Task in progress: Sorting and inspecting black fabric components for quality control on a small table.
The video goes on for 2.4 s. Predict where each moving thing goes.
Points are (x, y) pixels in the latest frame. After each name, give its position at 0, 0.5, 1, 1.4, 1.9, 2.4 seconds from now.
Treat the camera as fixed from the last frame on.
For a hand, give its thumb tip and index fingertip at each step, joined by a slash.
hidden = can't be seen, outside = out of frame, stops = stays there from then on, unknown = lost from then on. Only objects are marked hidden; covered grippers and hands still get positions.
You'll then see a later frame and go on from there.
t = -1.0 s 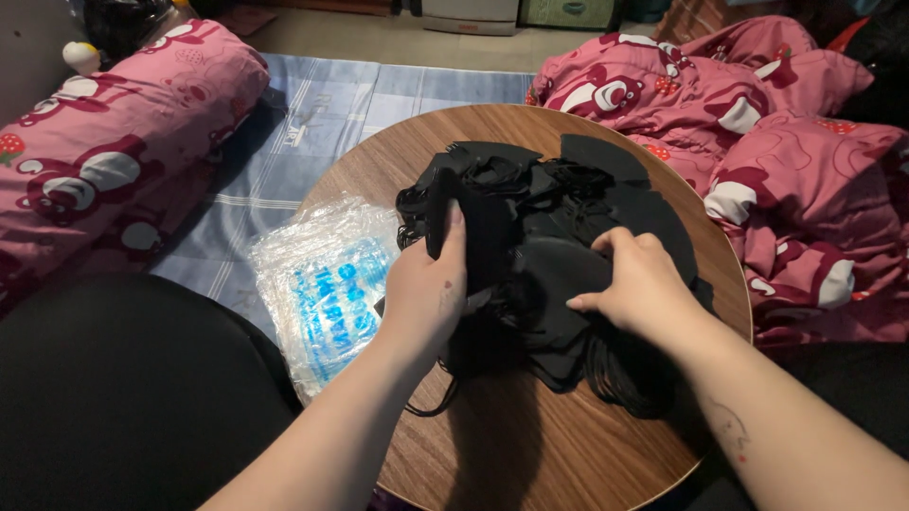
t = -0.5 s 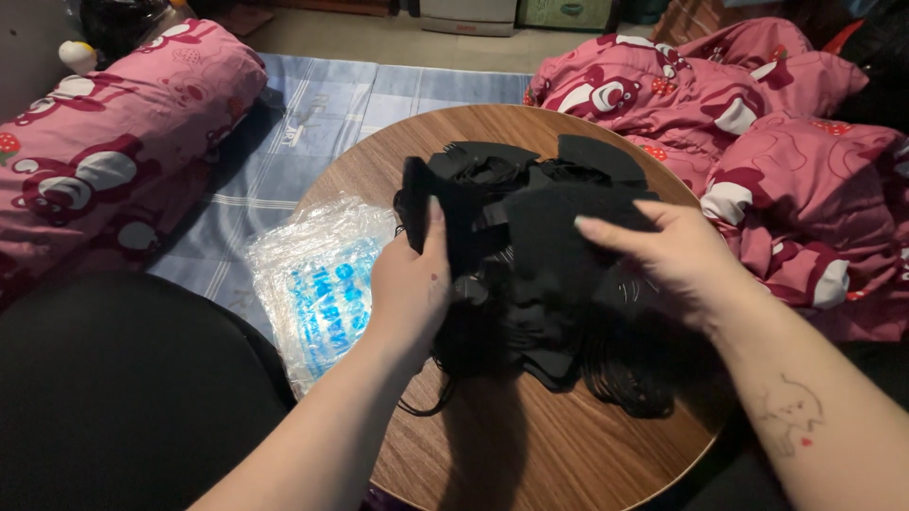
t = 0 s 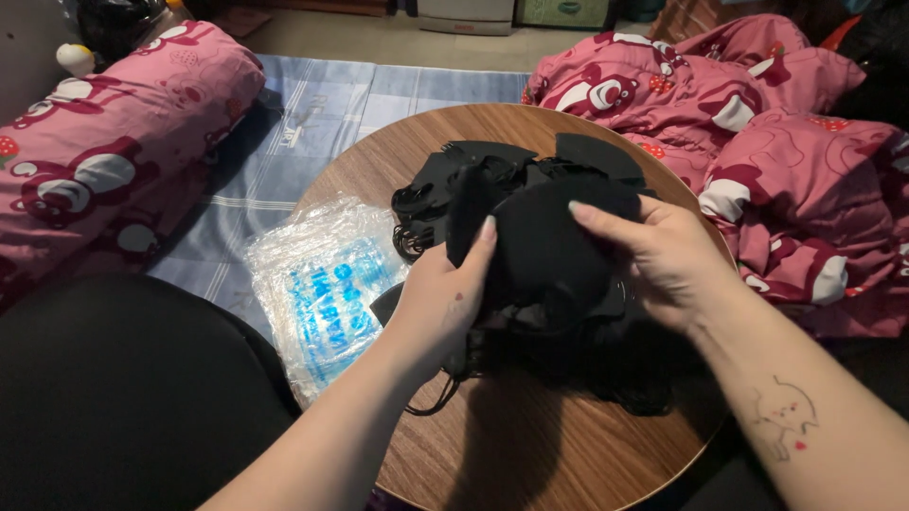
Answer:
stack of black fabric masks: (473, 227) (481, 240) (510, 266) (519, 273) (514, 285) (512, 274)
single black fabric mask: (554, 238) (554, 241) (535, 262) (535, 273) hidden hidden
left hand: (488, 216)/(494, 257) (523, 216)/(525, 269) (559, 244)/(543, 288) (553, 252)/(542, 299) (523, 297)/(522, 311) (525, 254)/(519, 315)
right hand: (568, 213)/(572, 203) (558, 199)/(572, 163) (545, 218)/(534, 193) (543, 227)/(533, 209) (509, 256)/(496, 210) (528, 267)/(527, 197)

